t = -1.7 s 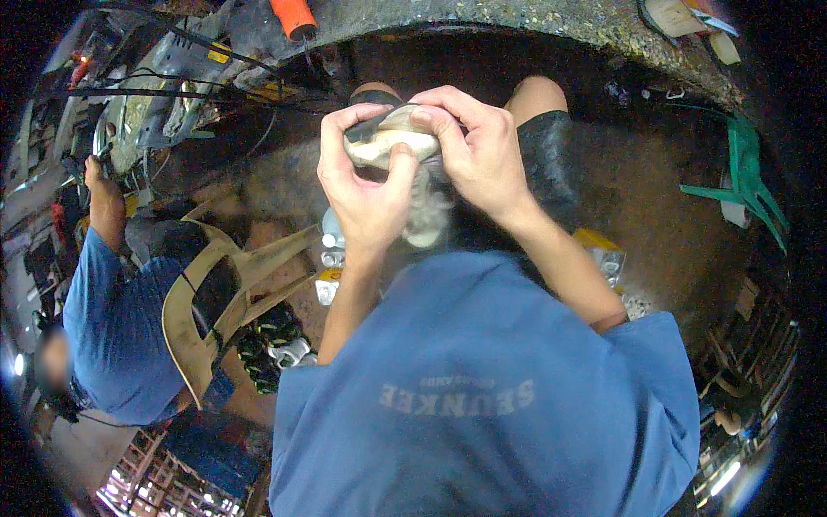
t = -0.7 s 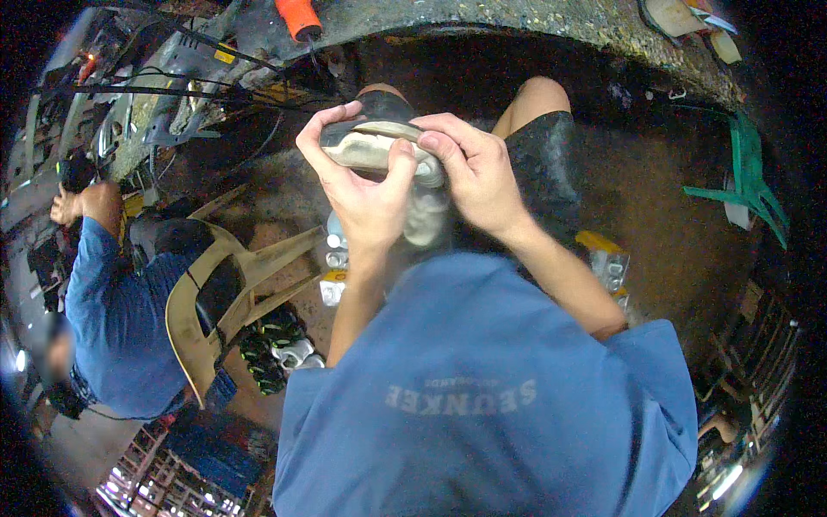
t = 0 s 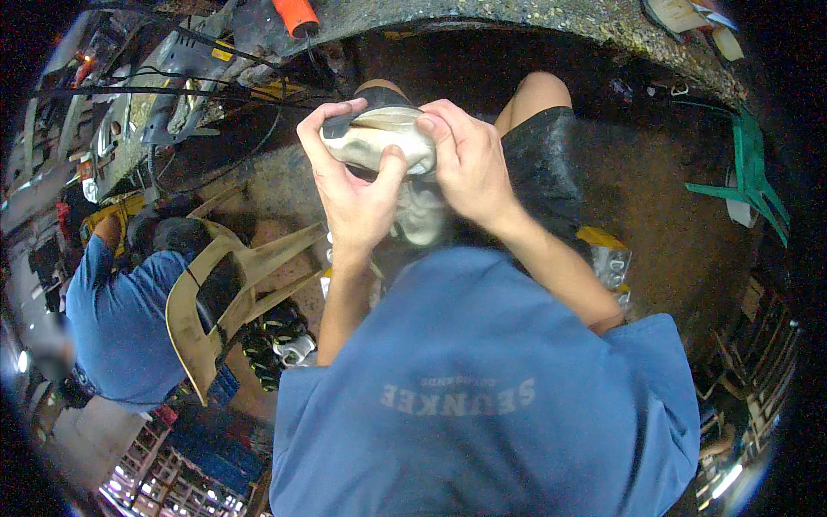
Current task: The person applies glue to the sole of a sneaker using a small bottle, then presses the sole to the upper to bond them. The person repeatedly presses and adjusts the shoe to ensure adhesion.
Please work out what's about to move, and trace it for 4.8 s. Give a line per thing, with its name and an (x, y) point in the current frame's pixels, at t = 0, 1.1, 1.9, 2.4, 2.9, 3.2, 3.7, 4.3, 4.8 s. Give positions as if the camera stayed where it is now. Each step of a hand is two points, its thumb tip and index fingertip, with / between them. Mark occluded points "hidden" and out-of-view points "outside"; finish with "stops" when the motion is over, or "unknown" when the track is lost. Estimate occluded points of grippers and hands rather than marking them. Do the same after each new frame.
white sneaker with black sole: (398, 155) (391, 156) (392, 160) (389, 160) (378, 174) (378, 175) (390, 161) (423, 136) (425, 134)
left hand: (393, 149)/(341, 104) (403, 146)/(313, 100) (388, 150)/(321, 97) (389, 151)/(317, 98) (352, 141)/(316, 103) (345, 144)/(317, 103) (389, 147)/(349, 98) (440, 138)/(395, 85) (443, 143)/(397, 88)
right hand: (423, 118)/(419, 119) (425, 145)/(416, 129) (430, 129)/(422, 125) (423, 142)/(417, 132) (406, 170)/(408, 144) (411, 166)/(410, 147) (395, 184)/(398, 123) (448, 117)/(441, 98) (454, 110)/(451, 102)

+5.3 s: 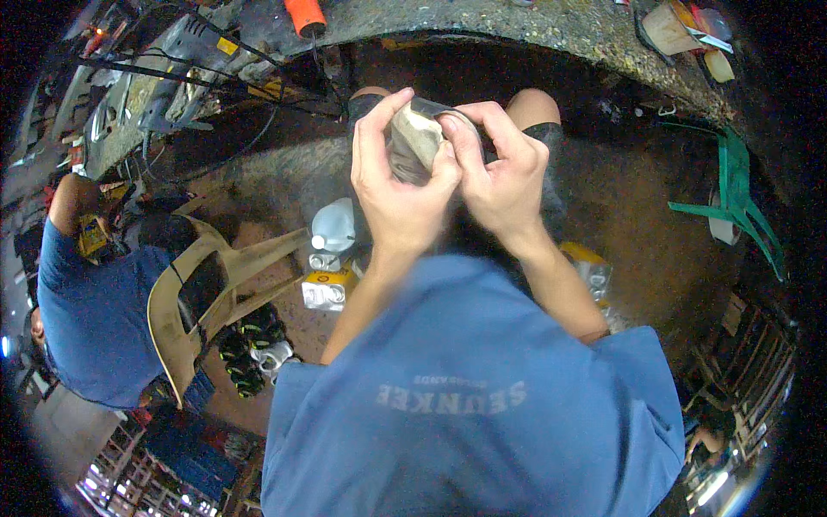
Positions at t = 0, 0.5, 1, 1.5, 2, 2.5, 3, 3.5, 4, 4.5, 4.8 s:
white sneaker with black sole: (421, 142) (420, 145) (420, 150) (448, 170) (433, 189) (442, 185) (414, 189) (422, 188) stops
small dark glue bottle with thin nozzle: hidden hidden hidden outside outside outside (544, 77) (514, 91) stops
left hand: (444, 147)/(404, 93) (436, 153)/(402, 106) (436, 163)/(404, 113) (457, 174)/(431, 99) (440, 152)/(446, 102) (433, 134)/(458, 111) (437, 134)/(434, 114) (447, 140)/(436, 117) stops
right hand: (447, 120)/(452, 115) (447, 111)/(450, 115) (454, 116)/(455, 117) (481, 109)/(464, 100) (471, 104)/(443, 107) outside (538, 90)/(544, 55) (533, 106)/(514, 66) (548, 98)/(511, 63) (537, 98)/(512, 62) (540, 95)/(511, 61)

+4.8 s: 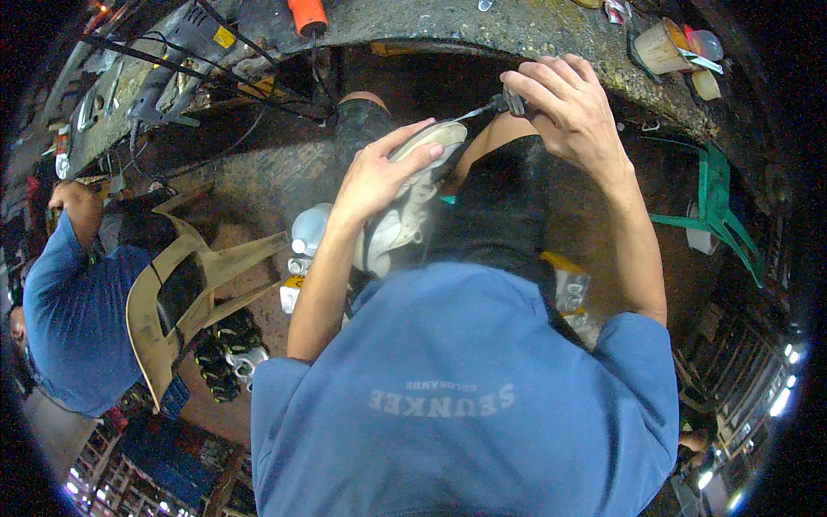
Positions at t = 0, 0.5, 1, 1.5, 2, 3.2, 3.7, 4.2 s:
small dark glue bottle with thin nozzle: (521, 100) (525, 100) (530, 98) (534, 98) (532, 100) (525, 102) (535, 101) (540, 102)
right hand: (532, 108)/(508, 74) (538, 110)/(510, 71) (550, 106)/(519, 71) (557, 105)/(524, 70) (554, 106)/(522, 72) (546, 106)/(511, 72) (558, 104)/(523, 72) (561, 105)/(529, 74)

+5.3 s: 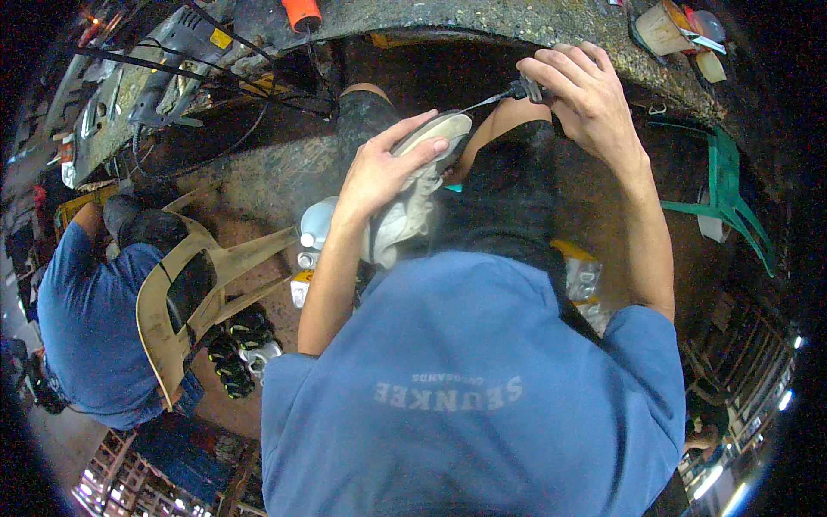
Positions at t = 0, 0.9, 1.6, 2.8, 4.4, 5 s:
white sneaker with black sole: hidden (430, 157) (455, 160) (419, 168) (415, 176) (408, 179)
small dark glue bottle with thin nozzle: (535, 88) outside outside hidden hidden hidden
right hand: (561, 89)/(525, 59) outside (447, 117)/(449, 84) (413, 156)/(413, 113) (405, 166)/(408, 123) (402, 164)/(407, 124)

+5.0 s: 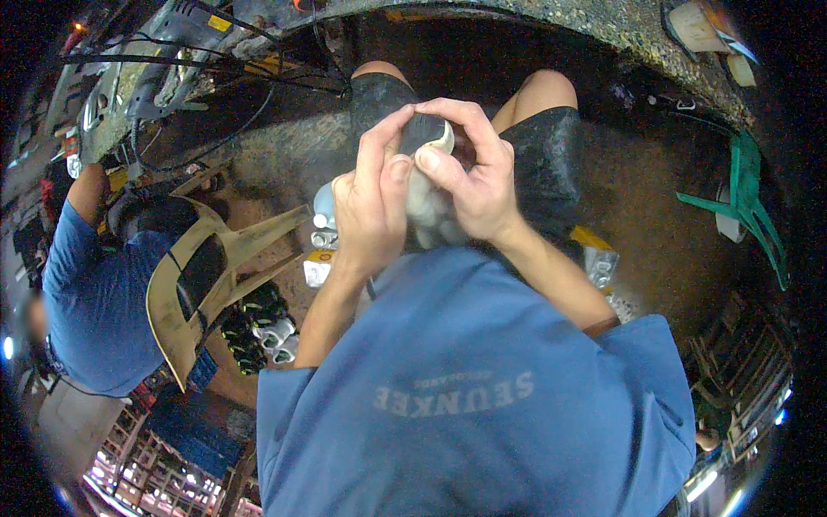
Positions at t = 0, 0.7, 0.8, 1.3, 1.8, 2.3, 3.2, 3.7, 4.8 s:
white sneaker with black sole: (426, 171) (444, 168) (440, 171) (435, 173) (432, 164) (440, 164) (448, 166) (454, 163) (456, 166)
left hand: (399, 156)/(399, 110) (427, 176)/(418, 107) (426, 182)/(415, 107) (416, 174)/(408, 107) (421, 164)/(412, 103) (435, 167)/(427, 109) (432, 152)/(432, 94) (441, 185)/(434, 104) (425, 156)/(427, 86)
right hand: (420, 156)/(425, 110) (426, 166)/(439, 104) (425, 173)/(433, 110) (423, 171)/(428, 113) (420, 162)/(433, 109) (438, 161)/(443, 110) (436, 149)/(458, 99) (430, 164)/(455, 99) (447, 155)/(463, 96)

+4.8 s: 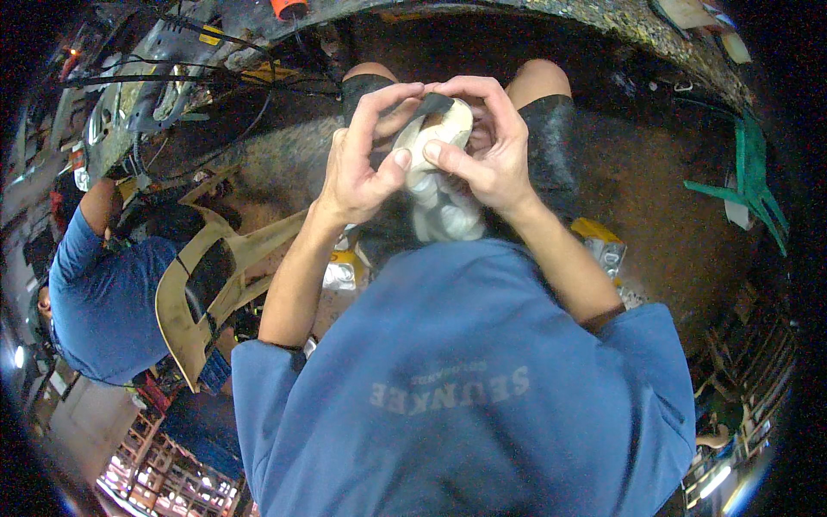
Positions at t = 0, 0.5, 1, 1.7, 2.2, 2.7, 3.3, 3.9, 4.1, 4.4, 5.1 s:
white sneaker with black sole: (439, 160) (442, 155) (454, 149) (453, 151) (458, 148) (454, 152) (455, 147) (452, 143) (453, 144) (449, 147) (436, 145)
left hand: (407, 152)/(406, 83) (420, 138)/(419, 74) (433, 174)/(436, 81) (420, 165)/(433, 77) (439, 173)/(444, 76) (423, 170)/(441, 83) (432, 163)/(441, 73) (437, 152)/(429, 66) (435, 157)/(431, 70) (433, 165)/(428, 77) (425, 143)/(396, 68)
right hand: (430, 149)/(442, 90) (452, 137)/(458, 71) (425, 159)/(452, 73) (444, 152)/(451, 65) (431, 166)/(464, 68) (439, 162)/(454, 73) (430, 176)/(469, 70) (431, 164)/(468, 103) (437, 146)/(456, 95) (435, 153)/(450, 102) (426, 182)/(447, 103)

